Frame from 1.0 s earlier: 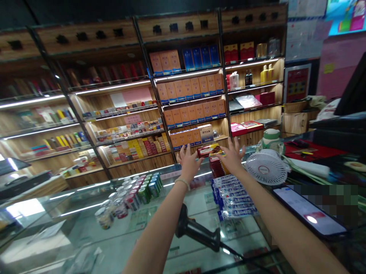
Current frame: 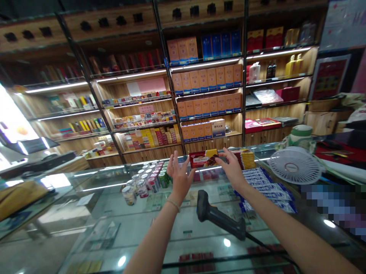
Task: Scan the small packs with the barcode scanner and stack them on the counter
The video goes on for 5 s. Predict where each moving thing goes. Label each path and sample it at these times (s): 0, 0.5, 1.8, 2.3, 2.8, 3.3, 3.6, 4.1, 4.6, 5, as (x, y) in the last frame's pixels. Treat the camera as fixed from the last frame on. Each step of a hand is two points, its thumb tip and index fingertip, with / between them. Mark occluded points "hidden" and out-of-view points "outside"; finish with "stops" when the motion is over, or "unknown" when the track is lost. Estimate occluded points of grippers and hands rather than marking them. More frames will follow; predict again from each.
red and yellow snack pack: (204, 158) (207, 164) (201, 173) (203, 173) (207, 168) (203, 169) (198, 168) stops
black handheld barcode scanner: (218, 216) (218, 216) (218, 216) (218, 216) (218, 216) (218, 216) (218, 216) (218, 216) (215, 210) (220, 205)
left hand: (193, 168)/(190, 159) (197, 172)/(191, 160) (206, 178)/(199, 163) (211, 183)/(199, 161) (207, 180)/(197, 158) (201, 178)/(196, 163) (196, 177)/(192, 163) stops
right hand: (217, 158)/(216, 157) (216, 161)/(217, 166) (212, 166)/(210, 162) (212, 166)/(210, 169) unknown

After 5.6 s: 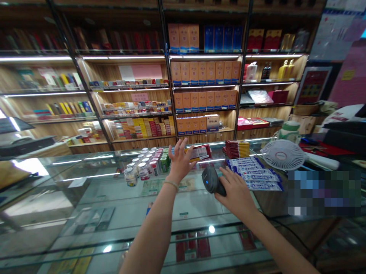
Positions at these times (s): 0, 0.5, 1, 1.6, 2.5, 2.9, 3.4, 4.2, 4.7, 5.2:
red and yellow snack pack: (199, 153) (199, 153) (199, 153) (198, 152) (194, 153) (201, 157) (205, 153) (174, 157) (136, 185) (134, 201)
black handheld barcode scanner: (217, 185) (213, 188) (219, 196) stops
left hand: (195, 162)/(194, 148) (196, 162)/(194, 148) (196, 162)/(194, 148) (196, 159)/(192, 147) (201, 160)/(194, 144) (207, 166)/(201, 149) (201, 162)/(193, 143) (165, 167)/(159, 148) (124, 199)/(120, 177) (122, 215)/(121, 194)
right hand: (219, 191)/(217, 183) (211, 194)/(213, 186) (207, 195)/(210, 184) (203, 156)/(205, 151) (211, 159)/(207, 143) (208, 162)/(206, 147) (213, 160)/(213, 147) (185, 165)/(187, 149) (145, 194)/(151, 174) (140, 210)/(147, 191)

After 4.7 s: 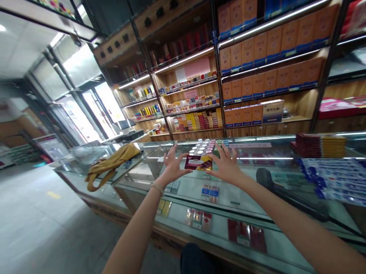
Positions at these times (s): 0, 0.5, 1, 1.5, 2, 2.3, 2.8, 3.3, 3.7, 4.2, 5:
red and yellow snack pack: (198, 162) (196, 174) (194, 174) (194, 174) (195, 167) stops
red and yellow snack pack: (320, 136) (320, 136) (320, 136) (320, 136) (320, 136) (320, 136) (320, 136) (320, 136) (320, 136) (320, 136) (319, 128)
left hand: (192, 171)/(188, 155) (189, 181)/(187, 168) (189, 180)/(188, 169) (188, 179)/(185, 162) (193, 167)/(188, 151) (206, 159)/(201, 144) (243, 150)/(238, 136) (272, 134)/(265, 122) (294, 123)/(282, 111) (307, 133)/(292, 123) (310, 134)/(299, 130)
right hand: (206, 170)/(209, 156) (202, 181)/(205, 169) (200, 178)/(203, 170) (197, 178)/(201, 164) (208, 169)/(209, 153) (230, 160)/(229, 147) (278, 153)/(278, 138) (317, 131)/(325, 116) (327, 123)/(340, 111) (327, 134)/(339, 125) (332, 130)/(338, 129)

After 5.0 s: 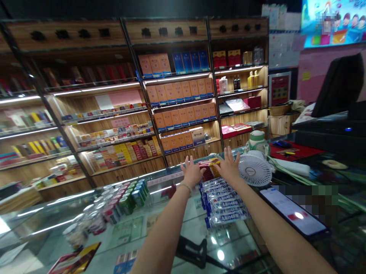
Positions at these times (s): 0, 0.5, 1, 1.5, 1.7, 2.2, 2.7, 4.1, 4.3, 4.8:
red and yellow snack pack: (209, 162) (207, 159) (190, 153) (167, 171) (168, 178) (166, 183) (161, 191) (165, 201) (164, 196) (166, 195)
left hand: (205, 169)/(200, 165) (200, 167)/(198, 163) (179, 164)/(175, 156) (154, 185)/(151, 176) (154, 191)/(152, 181) (163, 198)/(151, 181) (162, 200)/(154, 184) (173, 213)/(163, 188) (170, 210)/(144, 182) (166, 207)/(159, 185)
right hand: (215, 163)/(220, 161) (215, 160)/(218, 159) (201, 157)/(204, 154) (180, 174)/(183, 173) (181, 179)/(182, 179) (177, 183)/(181, 186) (164, 199)/(169, 194) (175, 204)/(172, 185) (176, 201)/(175, 183) (178, 199)/(176, 183)

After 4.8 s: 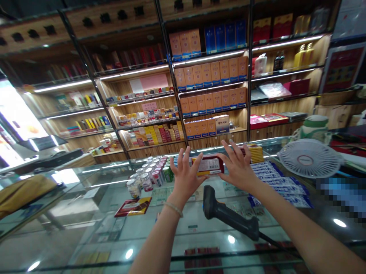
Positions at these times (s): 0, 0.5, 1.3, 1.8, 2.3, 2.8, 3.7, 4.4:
red and yellow snack pack: (208, 165) (204, 166) (204, 167) (202, 165) (200, 165) (201, 164) (200, 164) (197, 161)
black handheld barcode scanner: (227, 214) (227, 214) (227, 214) (222, 201) (223, 202) (215, 204) (215, 220) (215, 220)
left hand: (206, 177)/(202, 155) (202, 176)/(199, 158) (201, 175)/(198, 158) (199, 175)/(195, 158) (199, 174)/(194, 158) (198, 175)/(194, 158) (198, 174)/(193, 158) (196, 170)/(189, 156)
right hand: (219, 171)/(218, 156) (216, 173)/(212, 156) (215, 216)/(219, 196) (224, 212)/(222, 197) (226, 210)/(226, 197) (217, 208)/(221, 199) (210, 203)/(215, 183) (204, 174)/(208, 162)

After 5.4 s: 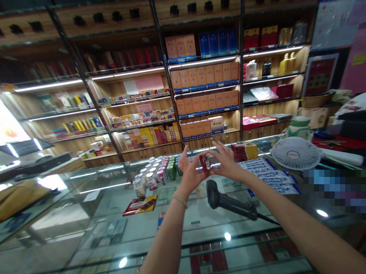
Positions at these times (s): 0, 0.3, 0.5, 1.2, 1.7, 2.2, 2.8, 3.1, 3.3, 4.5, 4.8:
red and yellow snack pack: (204, 164) (204, 163) (206, 161) (205, 156) (156, 181) (139, 203) (142, 209) stops
left hand: (212, 171)/(202, 155) (211, 173)/(198, 150) (209, 171)/(189, 147) (201, 167)/(191, 150) (152, 193)/(142, 171) (133, 215)/(129, 194) (139, 220)/(134, 203) (139, 219)/(134, 203) (139, 218)/(134, 202) (132, 214)/(128, 195) (143, 202)/(142, 184)
right hand: (211, 169)/(207, 152) (213, 166)/(210, 153) (216, 166)/(215, 152) (218, 165)/(218, 148) (170, 190)/(173, 169) (150, 209)/(155, 191) (151, 215)/(156, 200) (151, 215)/(157, 200) (151, 215)/(157, 199) (148, 214)/(150, 189) (154, 205)/(152, 181)

